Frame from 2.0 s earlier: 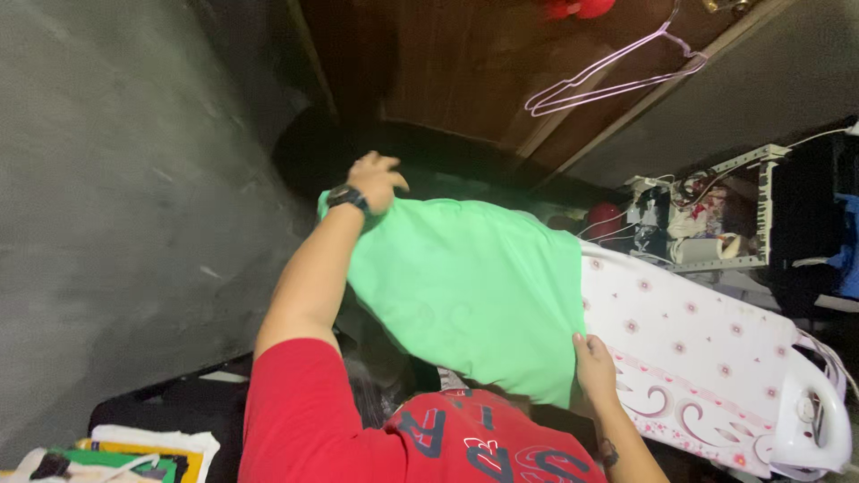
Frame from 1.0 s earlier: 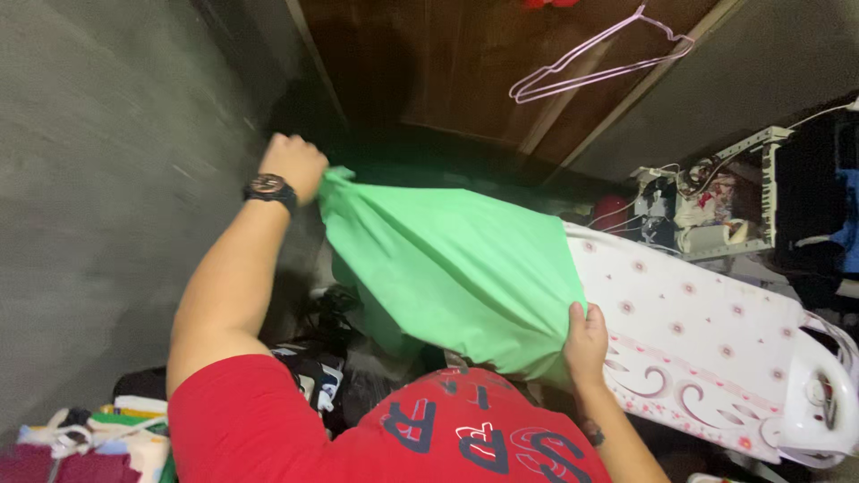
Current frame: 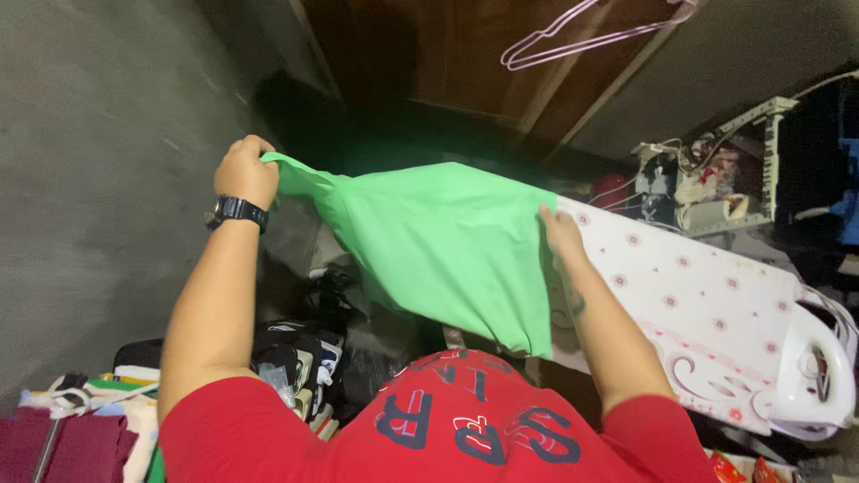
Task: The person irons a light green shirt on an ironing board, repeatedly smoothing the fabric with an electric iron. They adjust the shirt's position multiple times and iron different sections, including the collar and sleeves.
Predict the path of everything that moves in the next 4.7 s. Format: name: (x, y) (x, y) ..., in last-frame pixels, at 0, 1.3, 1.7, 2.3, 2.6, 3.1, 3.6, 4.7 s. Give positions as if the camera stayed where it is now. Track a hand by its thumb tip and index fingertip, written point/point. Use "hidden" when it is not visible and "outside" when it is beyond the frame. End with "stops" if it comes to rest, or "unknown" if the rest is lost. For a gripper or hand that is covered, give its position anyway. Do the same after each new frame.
light green shirt: (443, 248) (472, 247) (479, 259) (488, 259) (492, 263) (492, 265) (496, 263) (481, 259)
left hand: (268, 158)/(269, 150) (348, 142)/(358, 133) (354, 149)/(362, 142) (372, 176)/(378, 172) (371, 165)/(377, 159) (384, 157)/(384, 151) (434, 253)/(401, 228) (528, 316)/(502, 281)
right hand: (544, 211)/(543, 219) (548, 348)/(556, 333) (592, 349)/(588, 351) (608, 223)/(603, 238) (613, 200)/(617, 197) (633, 205)/(647, 205) (617, 326)/(633, 313) (785, 348)/(806, 341)

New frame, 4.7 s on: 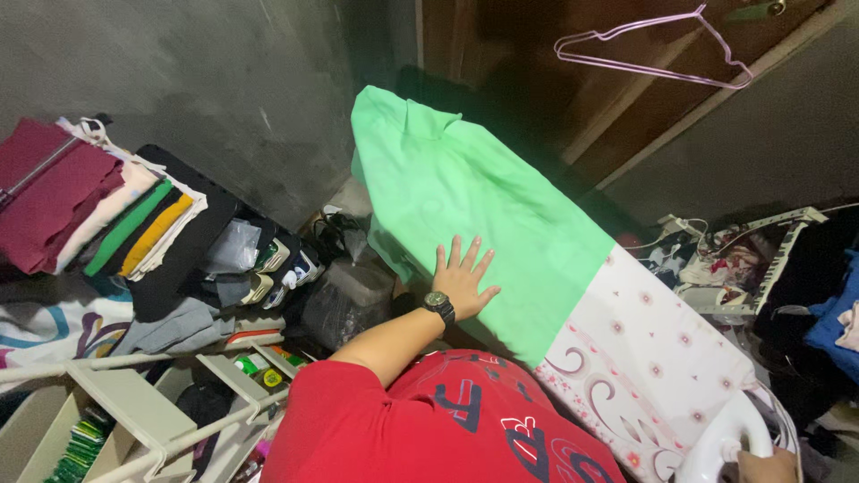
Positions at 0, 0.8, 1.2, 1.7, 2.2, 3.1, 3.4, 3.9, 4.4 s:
light green shirt: (476, 221) (476, 221) (476, 221) (476, 221) (476, 221) (469, 231) (465, 218) (455, 222) (456, 227)
white electric iron: (727, 445) (697, 311) (561, 263) (586, 211) (568, 229) (539, 224) (526, 200) (487, 155) (464, 151)
left hand: (494, 286)/(487, 247) (433, 241)/(413, 209) (433, 225)/(415, 191) (450, 229)/(436, 194) (449, 227)/(437, 192) (447, 109)/(451, 108) (434, 115)/(440, 117) (445, 107)/(447, 111) (438, 105)/(444, 103)
right hand: (720, 436)/(745, 441) (706, 356)/(738, 338) (560, 309)/(586, 307) (594, 252)/(618, 247) (579, 276)/(601, 269) (553, 271)/(577, 265) (539, 248)/(561, 243) (505, 193)/(519, 186) (487, 195)/(503, 186)

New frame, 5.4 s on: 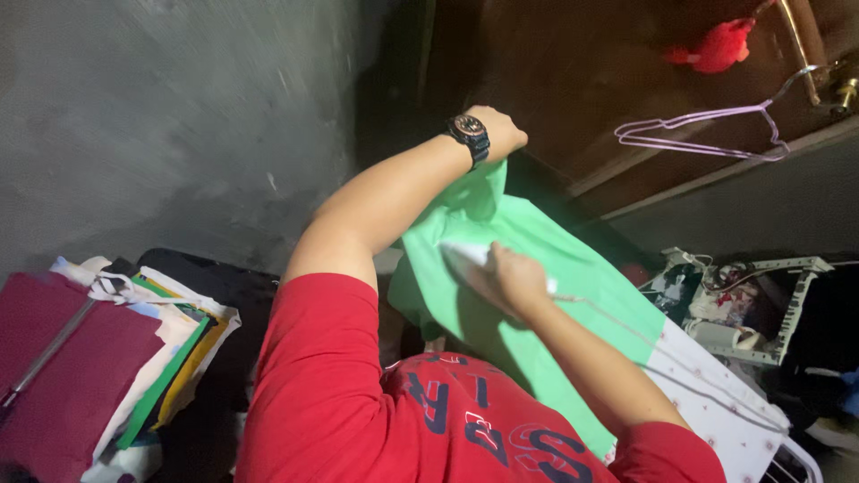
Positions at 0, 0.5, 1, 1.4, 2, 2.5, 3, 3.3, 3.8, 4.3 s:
light green shirt: (537, 275) (537, 274) (529, 266) (537, 272) (516, 268) (518, 275) (485, 293) (480, 287) (484, 278) (490, 282)
white electric iron: (483, 272) (453, 256) (443, 257) (476, 273) (440, 278) (438, 247) (508, 274) (505, 272) (521, 267) (515, 267)
left hand: (508, 143)/(510, 145) (518, 164)/(529, 158) (488, 156)/(497, 151) (464, 148)/(474, 149) (459, 148)/(466, 151) (457, 149)/(464, 151) (436, 159)/(440, 161) (422, 178)/(425, 180) (418, 188)/(422, 187) (453, 168)/(454, 168)
right hand: (476, 266)/(497, 254) (440, 242)/(464, 224) (437, 242)/(455, 230) (469, 262)/(489, 252) (430, 279)/(448, 261) (434, 238)/(451, 224) (504, 260)/(522, 251) (504, 258)/(524, 250) (519, 258)/(539, 248) (515, 251)/(533, 244)

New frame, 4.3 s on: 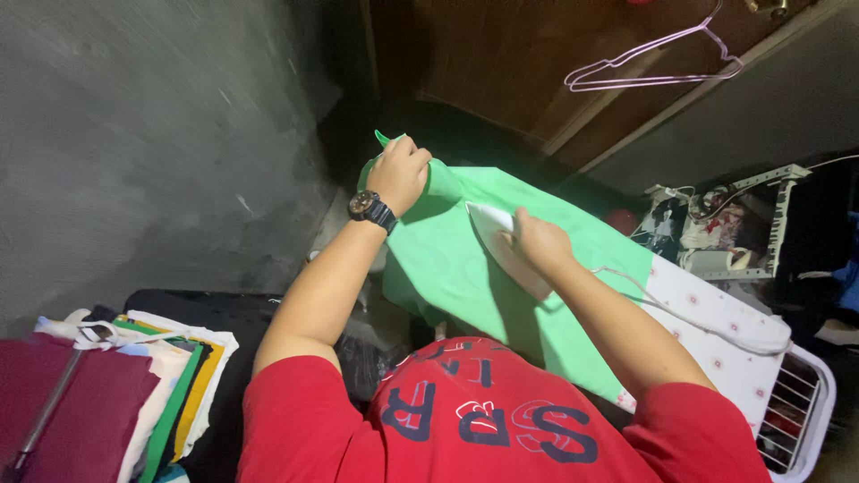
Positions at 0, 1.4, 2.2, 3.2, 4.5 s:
light green shirt: (483, 268) (509, 260) (513, 264) (479, 252) (493, 252)
white electric iron: (507, 247) (636, 279) (558, 216) (465, 192) (520, 195)
left hand: (424, 163)/(426, 163) (379, 203)/(379, 198) (388, 213)/(388, 206) (389, 227)/(393, 221) (382, 243)/(385, 239)
right hand: (504, 232)/(521, 220) (637, 283)/(657, 271) (554, 219)/(564, 202) (461, 197)/(462, 175) (526, 198)/(531, 185)

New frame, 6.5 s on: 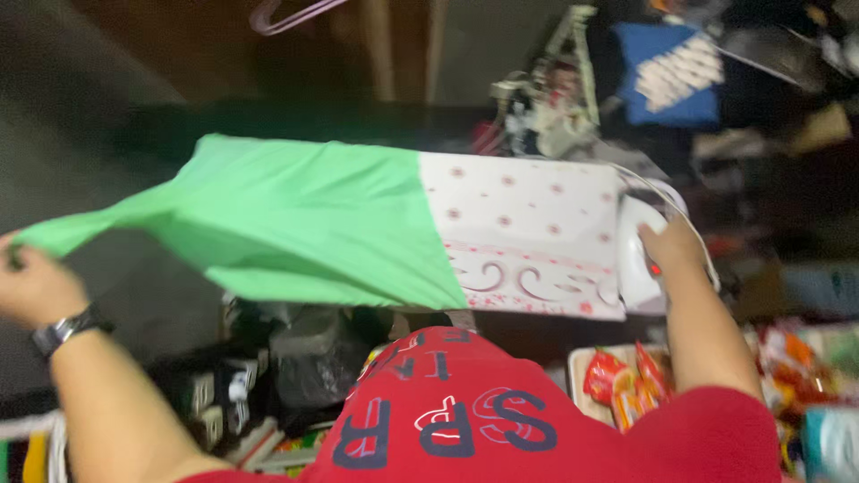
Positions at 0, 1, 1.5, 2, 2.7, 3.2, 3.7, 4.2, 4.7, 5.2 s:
light green shirt: hidden (260, 230) (238, 242) (233, 238) (213, 237) (226, 245) (241, 228) (254, 221) (272, 224) (280, 219)
white electric iron: (647, 255) (626, 261) stops
right hand: (637, 228)/(671, 222) (390, 211)/(406, 192) (423, 234)/(431, 235) (411, 299)/(427, 297) (428, 292)/(439, 296) (426, 196)/(442, 204) (453, 147)/(468, 155) (447, 250)/(470, 247) (470, 267)/(480, 273) (461, 186)/(483, 178)

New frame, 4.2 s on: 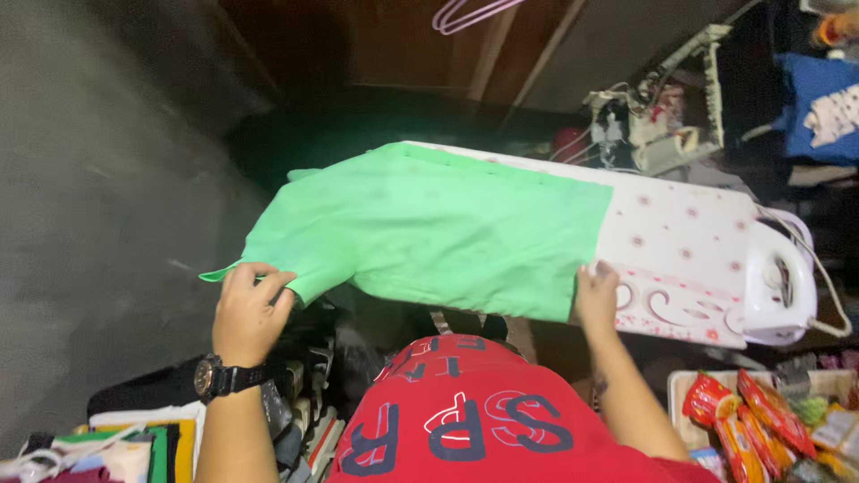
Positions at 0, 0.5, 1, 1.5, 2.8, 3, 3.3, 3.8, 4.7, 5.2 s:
light green shirt: (436, 228) (457, 233) (452, 227) (455, 231) (451, 215) stops
white electric iron: (777, 282) (777, 282) (777, 282) (777, 282) (803, 233) (743, 217) (586, 233) (543, 250) (560, 265) (594, 182)
left hand: (286, 290)/(289, 277) (308, 280)/(310, 270) (310, 301)/(310, 282) (360, 333)/(340, 313) (520, 286)/(498, 258) (498, 272)/(475, 246) (501, 255)/(485, 231) (558, 267)/(542, 225) (579, 265)/(560, 235) (611, 167)/(594, 143)
right hand: (584, 264)/(602, 262) (609, 282)/(616, 288) (594, 200)/(614, 193) (592, 181)/(603, 179) (805, 220)/(811, 215) (763, 205)/(744, 203) (607, 220)/(593, 223) (640, 252)/(644, 232) (630, 286)/(643, 263) (626, 289)/(640, 260)

